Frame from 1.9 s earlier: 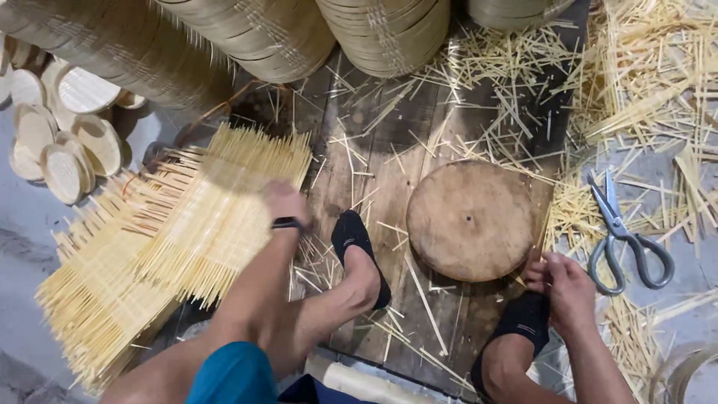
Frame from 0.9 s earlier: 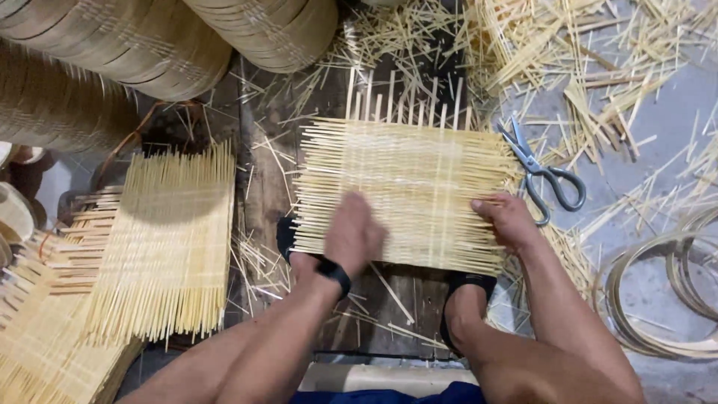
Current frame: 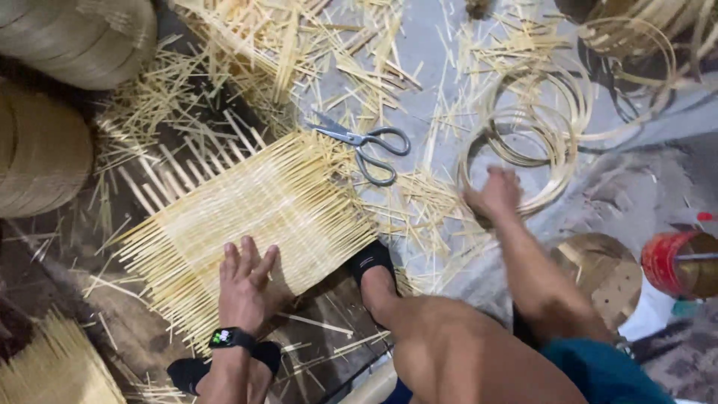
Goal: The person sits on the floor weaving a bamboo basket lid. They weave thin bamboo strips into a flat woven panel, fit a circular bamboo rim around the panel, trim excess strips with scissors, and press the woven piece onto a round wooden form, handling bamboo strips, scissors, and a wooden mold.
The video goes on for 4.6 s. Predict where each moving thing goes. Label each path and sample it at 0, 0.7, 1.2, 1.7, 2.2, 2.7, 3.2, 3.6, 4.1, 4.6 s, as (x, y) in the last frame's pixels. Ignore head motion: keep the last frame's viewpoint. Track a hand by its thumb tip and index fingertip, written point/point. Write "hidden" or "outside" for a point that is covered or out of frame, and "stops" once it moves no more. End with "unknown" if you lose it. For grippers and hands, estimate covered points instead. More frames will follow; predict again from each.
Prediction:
woven bamboo panel: (249, 224) (239, 228) (238, 250) stops
circular bamboo rim: (518, 160) (510, 160) (552, 132) (408, 218) (361, 336) (207, 237) (222, 247) (256, 250) (253, 246) (260, 245)
left hand: (277, 288)/(274, 249) (272, 289)/(246, 246) (208, 265)/(167, 244) (239, 239)/(230, 210) (134, 283)/(216, 330) (59, 355)/(98, 343) (91, 304)/(117, 319) (187, 289)/(178, 285) (193, 284)/(186, 282) (202, 284)/(195, 285)
right hand: (466, 191)/(483, 175) (557, 177)/(580, 173) (622, 95)/(622, 77) (413, 142)/(404, 135) (223, 351)/(225, 350) (290, 175)/(278, 210) (282, 181)/(282, 203) (297, 209)/(297, 197) (297, 207)/(302, 197) (307, 207)/(312, 196)

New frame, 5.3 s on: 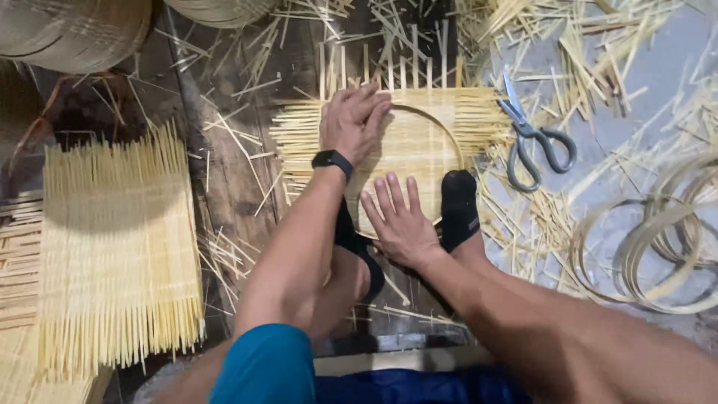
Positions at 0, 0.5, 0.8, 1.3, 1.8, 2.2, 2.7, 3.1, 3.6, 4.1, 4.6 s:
woven bamboo panel: (398, 159) (398, 178) (404, 161) (399, 153) (397, 159) (398, 170) (390, 214) (404, 179) (412, 143) (413, 152) (410, 157)
round wooden mold: hidden hidden hidden hidden hidden hidden hidden hidden (410, 141) (411, 153) (412, 155)
circular bamboo rim: (401, 171) (400, 175) (407, 159) (401, 154) (399, 158) (398, 168) (392, 217) (406, 179) (412, 149) (413, 152) (410, 157)
metal scissors: (526, 130) (526, 130) (526, 130) (526, 130) (526, 130) (526, 130) (526, 130) (526, 130) (526, 130) (513, 129) (546, 154)
left hand: (384, 109)/(383, 101) (384, 114)/(387, 112) (388, 93)/(382, 108) (389, 87)/(375, 104) (346, 116)/(338, 119) (344, 109)/(335, 113) (494, 304)/(527, 291) (423, 176)/(429, 165) (295, 145)/(317, 150) (346, 132)/(324, 112) (427, 178)/(390, 126)
right hand: (375, 237)/(365, 191) (406, 126)/(406, 111) (413, 100)/(411, 100) (429, 91)/(433, 110) (352, 105)/(368, 106) (364, 96)/(371, 92) (606, 139)/(619, 131) (481, 190)/(482, 178) (526, 135)/(501, 142) (512, 156)/(528, 143) (516, 181)/(517, 184)

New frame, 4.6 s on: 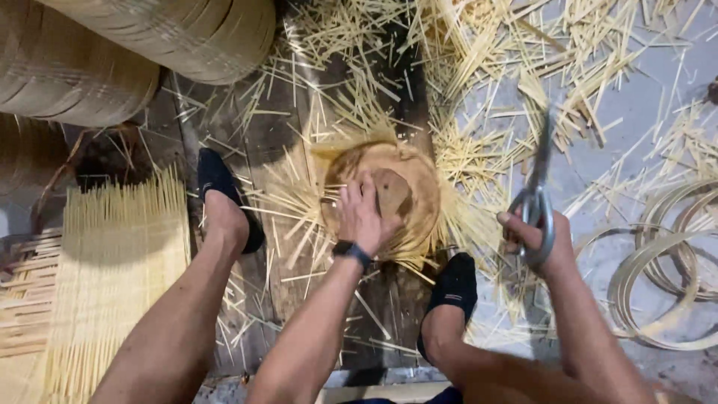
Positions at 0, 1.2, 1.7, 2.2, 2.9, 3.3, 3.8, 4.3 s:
woven bamboo panel: (381, 200) (393, 218) (379, 215) (386, 210) (385, 214) (383, 215) (389, 225) (382, 215)
round wooden mold: (384, 198) (393, 218) (381, 215) (388, 210) (388, 212) (384, 213) (391, 225) (384, 216)
circular bamboo rim: (381, 200) (393, 218) (379, 215) (386, 210) (385, 214) (383, 215) (389, 225) (382, 215)
metal scissors: (536, 191) (454, 182) (460, 181) (463, 176) (466, 182) (454, 181) (447, 185) (447, 179)
left hand: (405, 219)/(362, 169) (392, 229)/(403, 189) (393, 243)/(396, 195) (406, 241)/(370, 181) (405, 246)/(361, 194) (386, 252)/(363, 192) (367, 258)/(380, 197) (409, 243)/(387, 205)
right hand: (505, 220)/(508, 222) (470, 199)/(487, 182) (482, 200)/(489, 188) (482, 189)/(485, 181) (474, 197)/(496, 181) (469, 198)/(481, 180) (462, 197)/(476, 183) (466, 195)/(472, 182)

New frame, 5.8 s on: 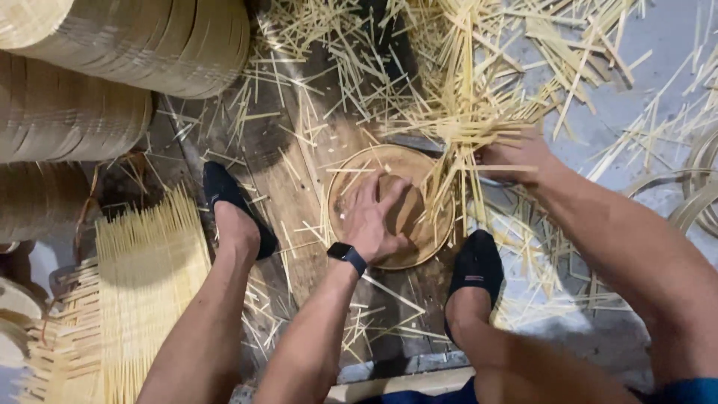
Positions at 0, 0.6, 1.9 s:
woven bamboo panel: (390, 206) (407, 215) (419, 196)
round wooden mold: (392, 206) (407, 216) (417, 194)
circular bamboo rim: (390, 206) (407, 215) (419, 196)
metal scissors: (451, 149) (556, 101) (556, 101)
left hand: (402, 240)/(405, 179) (400, 154)/(387, 150) (371, 219)/(379, 213)
right hand: (478, 149)/(479, 137) (493, 180)/(501, 170) (471, 200)/(469, 208)

